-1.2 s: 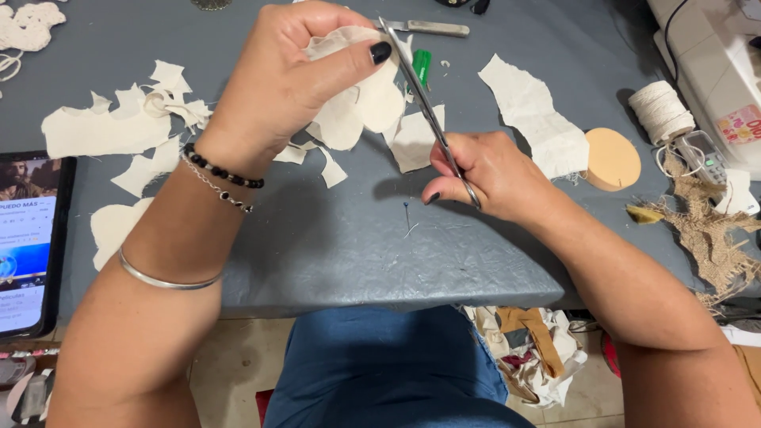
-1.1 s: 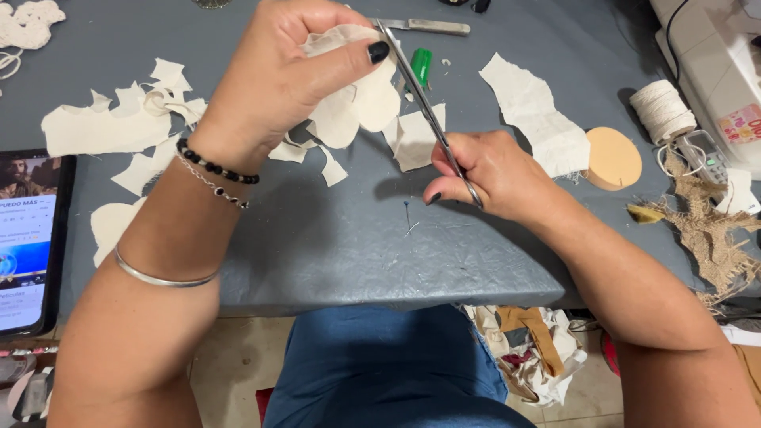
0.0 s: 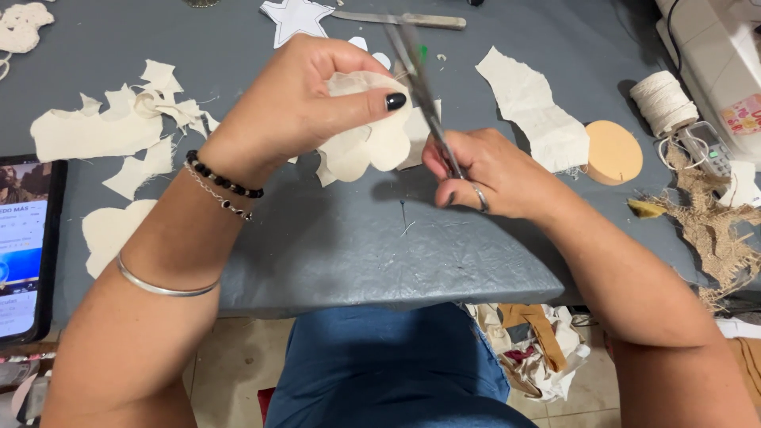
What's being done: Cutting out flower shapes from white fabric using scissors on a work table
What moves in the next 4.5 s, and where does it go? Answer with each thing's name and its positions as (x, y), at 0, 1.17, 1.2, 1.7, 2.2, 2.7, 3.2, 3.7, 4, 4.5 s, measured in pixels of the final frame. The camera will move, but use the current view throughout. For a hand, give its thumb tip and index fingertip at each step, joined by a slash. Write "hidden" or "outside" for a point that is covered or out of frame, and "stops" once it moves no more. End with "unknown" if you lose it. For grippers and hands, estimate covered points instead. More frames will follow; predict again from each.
metal scissors: (433, 121) (501, 67) (502, 67) (524, 64) (449, 107) (441, 109) (442, 105) (435, 107) stops
white fabric piece with flower template: (364, 124) (419, 100) (421, 95) (426, 74) (370, 21) (384, 34) (379, 29) (369, 18) stops
left hand: (397, 97)/(397, 102) (402, 95)/(390, 50) (403, 88)/(392, 51) (427, 122)/(445, 101) (392, 69)/(389, 31) (402, 88)/(410, 46) (397, 79)/(405, 37) (381, 67)/(392, 27) (367, 65)/(383, 27) (375, 66)/(387, 27)
right hand: (441, 198)/(443, 175) (447, 109)/(456, 111) (448, 110)/(457, 112) (456, 97)/(470, 107) (441, 175)/(421, 159) (429, 187)/(430, 166) (426, 178)/(440, 164) (418, 179)/(446, 164) (419, 182)/(448, 165) (420, 186)/(447, 167)

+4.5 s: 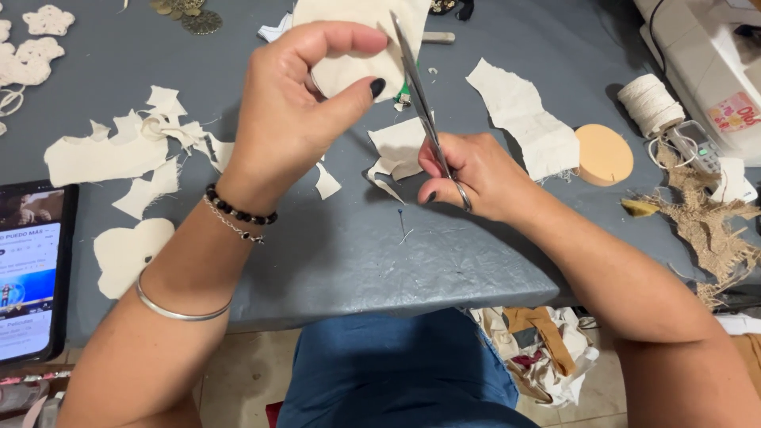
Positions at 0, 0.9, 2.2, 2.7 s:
metal scissors: (427, 117) (461, 92) (430, 107) (437, 109)
white fabric piece with flower template: (359, 38) (412, 49) (340, 33) (370, 54)
left hand: (368, 82)/(378, 46) (435, 149)/(430, 47) (359, 48)/(354, 15) (378, 82)/(388, 50)
right hand: (417, 193)/(442, 174) (451, 156)/(457, 157) (418, 190)/(449, 169) (427, 193)/(446, 166)

